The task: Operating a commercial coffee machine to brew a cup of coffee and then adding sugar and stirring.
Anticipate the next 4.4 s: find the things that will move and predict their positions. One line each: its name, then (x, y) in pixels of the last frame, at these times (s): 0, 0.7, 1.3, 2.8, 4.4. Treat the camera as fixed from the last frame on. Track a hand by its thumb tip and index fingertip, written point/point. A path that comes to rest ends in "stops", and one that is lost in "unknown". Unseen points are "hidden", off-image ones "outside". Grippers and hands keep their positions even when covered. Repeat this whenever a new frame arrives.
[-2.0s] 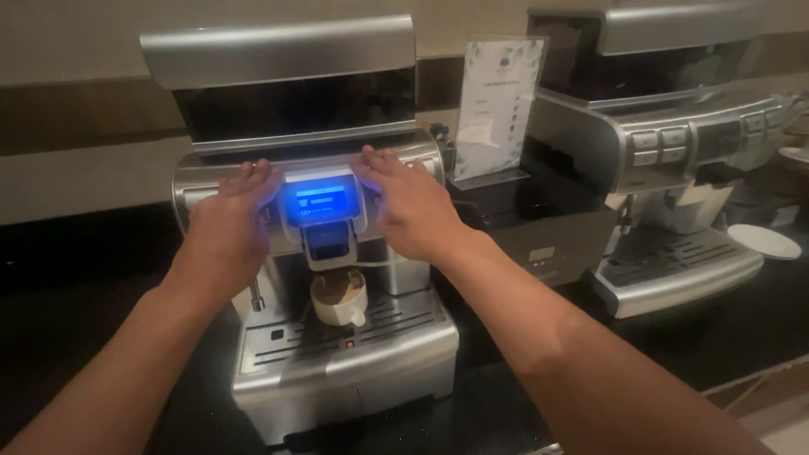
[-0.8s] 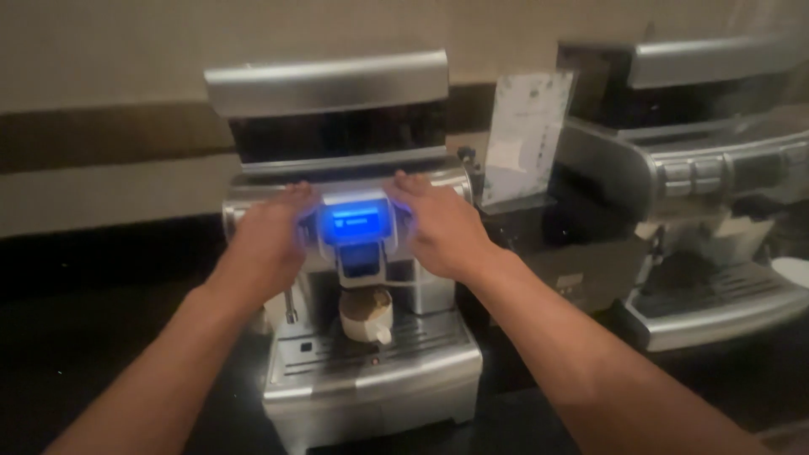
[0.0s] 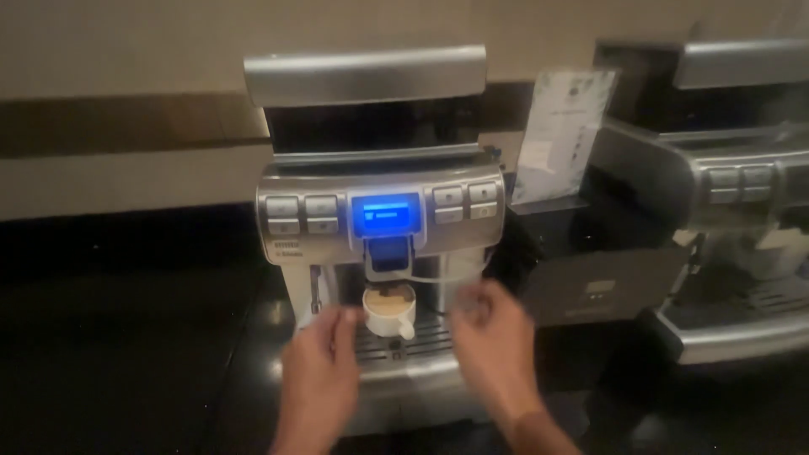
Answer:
small white coffee cup: (389, 310) (385, 324) (388, 330) (580, 429) (552, 440)
left hand: (351, 312)/(358, 312) (380, 360)/(381, 362) (377, 371)/(385, 372) outside outside
right hand: (458, 308)/(462, 289) (404, 339)/(409, 344) (403, 347)/(395, 363) outside outside

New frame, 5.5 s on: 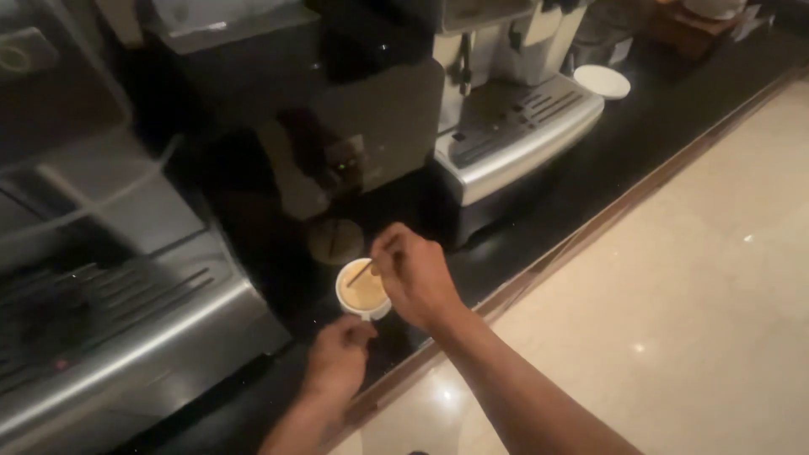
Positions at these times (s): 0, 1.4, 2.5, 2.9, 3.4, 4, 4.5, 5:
small white coffee cup: (364, 289) (362, 301) (349, 302) (345, 302) (342, 303) (346, 302) (350, 302) (355, 302)
right hand: (380, 251)/(381, 251) (374, 275)/(366, 276) (374, 271)/(361, 268) (376, 266)/(365, 267) (370, 270)/(368, 275) (374, 263)/(367, 267) stops

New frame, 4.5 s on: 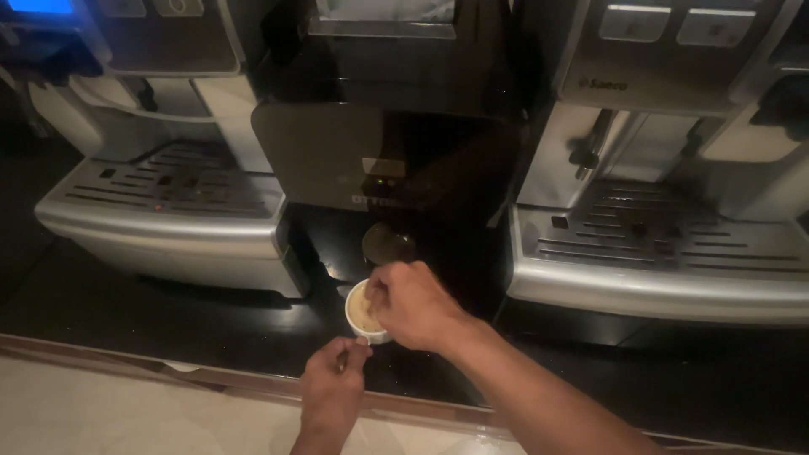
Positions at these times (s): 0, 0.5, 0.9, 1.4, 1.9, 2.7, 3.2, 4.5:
left hand: (364, 341)/(366, 353) (363, 345)/(368, 361) (365, 347)/(366, 367) (364, 346)/(365, 368) (364, 344)/(366, 367) (362, 345)/(363, 369) (363, 344)/(363, 367) (363, 345)/(365, 360)
right hand: (383, 292)/(382, 295) (390, 295)/(384, 290) (379, 291)/(375, 290) (393, 298)/(388, 296) (398, 301)/(394, 299) (402, 301)/(397, 298) (388, 302)/(386, 300) (388, 306)/(384, 300)

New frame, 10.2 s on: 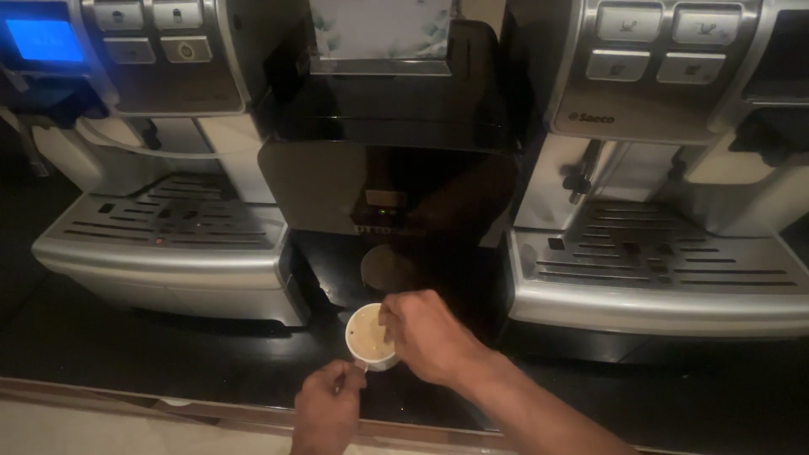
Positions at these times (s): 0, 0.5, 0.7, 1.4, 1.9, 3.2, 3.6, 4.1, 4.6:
thin stirring stick: (386, 332) (385, 318) (383, 343) (400, 325) (401, 323) (402, 325) (398, 324) (398, 324) (382, 314)
left hand: (358, 367)/(357, 379) (357, 367)/(356, 381) (359, 366)/(356, 381) (358, 365)/(354, 382) (359, 361)/(354, 380) (361, 363)/(355, 377) (358, 362)/(356, 372) (357, 361)/(359, 365) (342, 370)/(347, 384)
right hand: (395, 319)/(388, 316) (399, 333)/(388, 322) (400, 337)/(392, 327) (415, 316)/(410, 316) (413, 314)/(408, 315) (412, 317)/(409, 319) (409, 315)/(403, 317) (410, 314)/(403, 318) (389, 300)/(389, 302)

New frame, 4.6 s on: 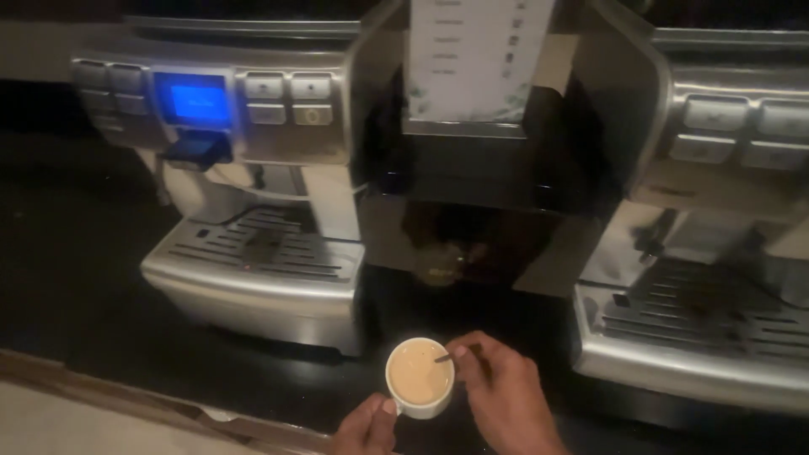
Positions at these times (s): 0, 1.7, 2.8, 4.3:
small white coffee cup: (421, 377) (205, 250) (268, 257) (281, 257)
thin stirring stick: (445, 358) (231, 232) (224, 218) (235, 216)
right hand: (454, 346)/(451, 346) (235, 211)/(251, 220) (223, 215)/(232, 214) (234, 226)/(240, 218)

